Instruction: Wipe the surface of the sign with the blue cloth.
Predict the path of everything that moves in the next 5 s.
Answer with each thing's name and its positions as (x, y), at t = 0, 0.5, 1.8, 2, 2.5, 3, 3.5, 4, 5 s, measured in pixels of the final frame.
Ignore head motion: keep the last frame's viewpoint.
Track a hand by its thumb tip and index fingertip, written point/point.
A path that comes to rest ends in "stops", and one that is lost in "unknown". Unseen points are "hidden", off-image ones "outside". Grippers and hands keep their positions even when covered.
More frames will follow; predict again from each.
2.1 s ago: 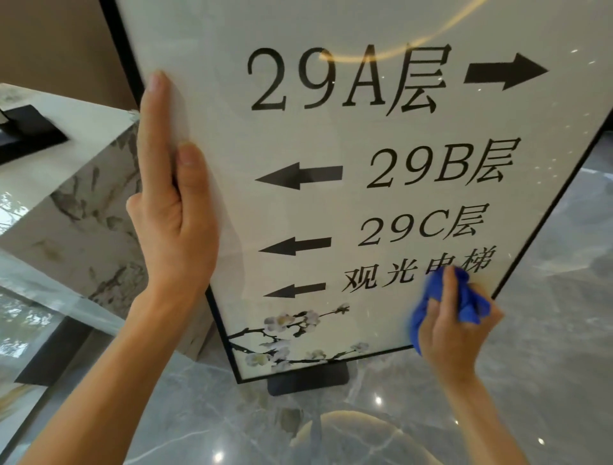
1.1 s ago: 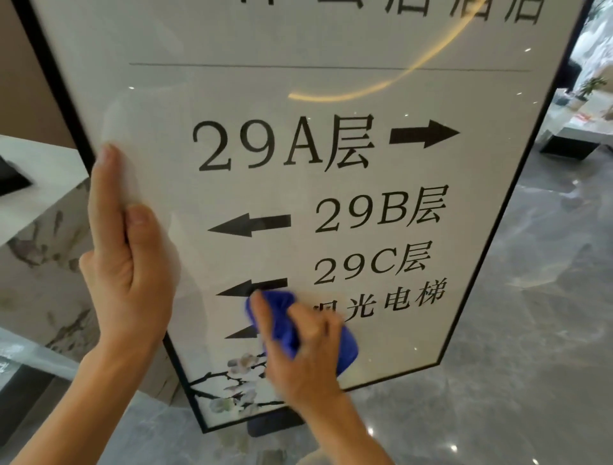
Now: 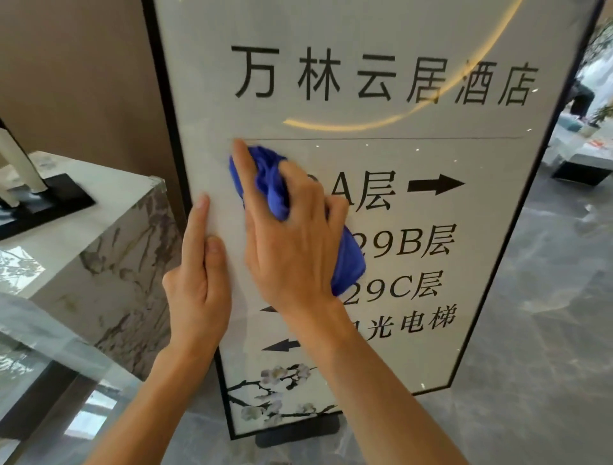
blue cloth: (292, 216) (510, 98) (407, 112) (304, 66) (537, 3) (438, 82) (356, 185) (508, 214) (484, 282)
left hand: (209, 239)/(199, 198) (210, 239)/(205, 196) (194, 58)/outside (190, 52)/outside (203, 52)/outside (192, 53)/outside (193, 53)/outside (189, 61)/outside (174, 65)/(155, 4)
right hand: (256, 199)/(250, 146) (516, 71)/(540, 28) (375, 84)/(399, 35) (260, 41)/outside outside (429, 48)/(449, 19) (302, 160)/(306, 142) (504, 202)/(523, 173) (471, 262)/(481, 243)

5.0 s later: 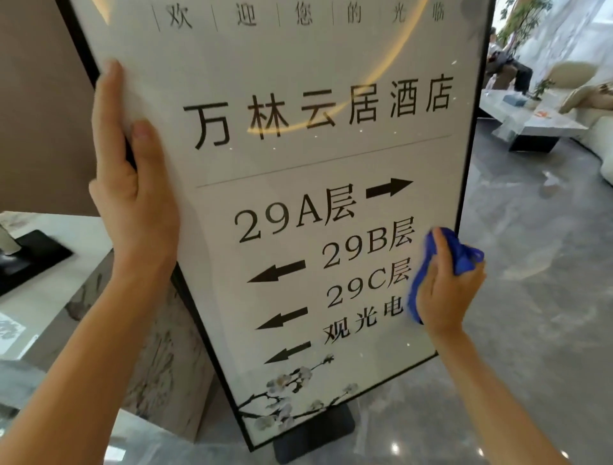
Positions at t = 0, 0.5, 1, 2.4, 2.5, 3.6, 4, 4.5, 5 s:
blue cloth: (445, 264) (350, 334) (233, 421) (387, 324) (378, 319) (431, 236) (423, 240) (419, 244) (446, 207)

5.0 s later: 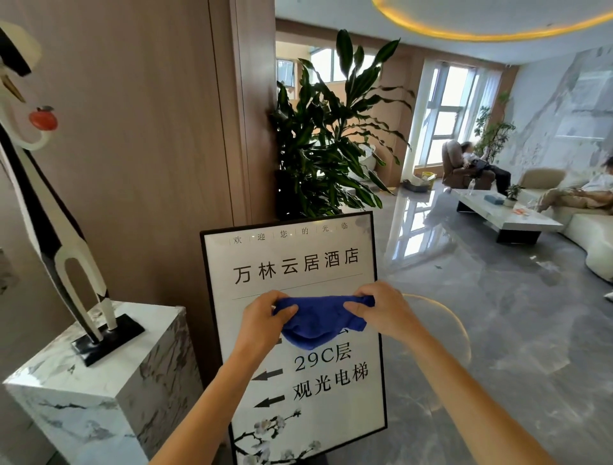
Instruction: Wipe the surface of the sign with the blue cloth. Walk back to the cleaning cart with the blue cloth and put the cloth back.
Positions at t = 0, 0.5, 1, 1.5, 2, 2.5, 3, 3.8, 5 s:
blue cloth: (322, 319) (343, 308) (356, 318) (304, 339) (306, 398) outside outside hidden hidden
left hand: (289, 305)/(291, 305) (309, 292)/(311, 290) (322, 302)/(327, 300) (271, 320)/(272, 317) (275, 372)/(274, 375) (325, 453)/(320, 459) outside unknown
right hand: (346, 303)/(350, 306) (367, 291)/(371, 297) (383, 303)/(390, 311) (331, 325)/(341, 335) (339, 394)/(344, 404) outside outside unknown

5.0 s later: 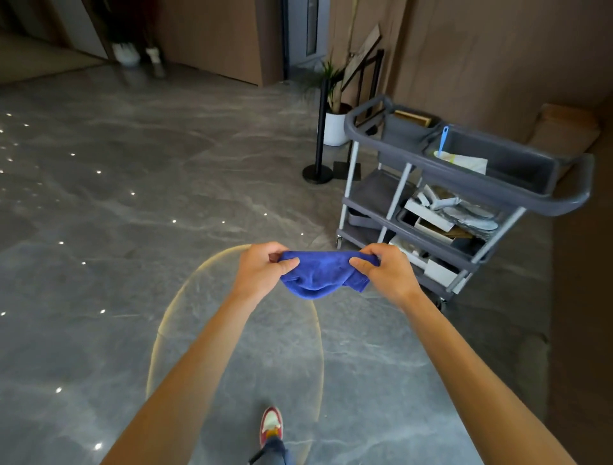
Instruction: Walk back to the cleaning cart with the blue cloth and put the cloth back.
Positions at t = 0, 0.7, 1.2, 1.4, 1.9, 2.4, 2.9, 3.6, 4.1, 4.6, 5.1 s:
blue cloth: (324, 272) (362, 184) (410, 166) (441, 157) (498, 145) (513, 140) (521, 139) (514, 160) (507, 174) (503, 181) (506, 182)
left hand: (293, 262)/(294, 257) (344, 177)/(345, 172) (392, 160)/(395, 154) (422, 150)/(424, 147) (478, 139)/(481, 135) (496, 134)/(495, 134) (503, 135)/(504, 136) (504, 155)/(504, 155) (497, 170)/(496, 171) (490, 180)/(490, 181) (499, 185)/(501, 180)
right hand: (352, 262)/(357, 266) (388, 185)/(389, 188) (433, 168)/(434, 171) (463, 156)/(465, 159) (518, 147)/(520, 151) (532, 142)/(533, 145) (537, 141)/(537, 143) (523, 165)/(523, 165) (516, 176)/(519, 173) (513, 185)/(516, 179) (511, 186)/(512, 181)

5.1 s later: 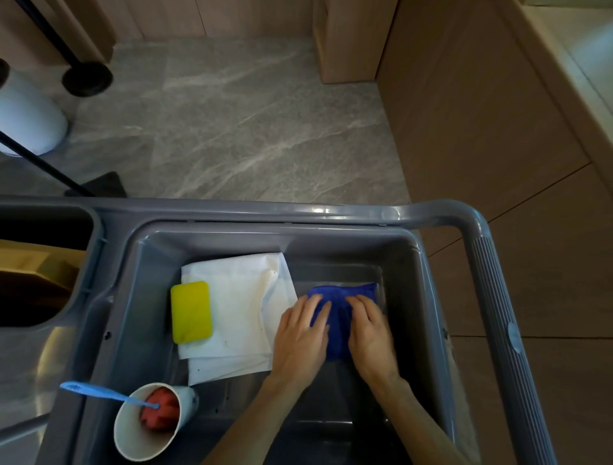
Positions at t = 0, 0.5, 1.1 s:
blue cloth: (337, 319) (332, 321) (328, 329)
left hand: (328, 332)/(325, 307) (323, 335)/(317, 303) (312, 332)/(304, 312)

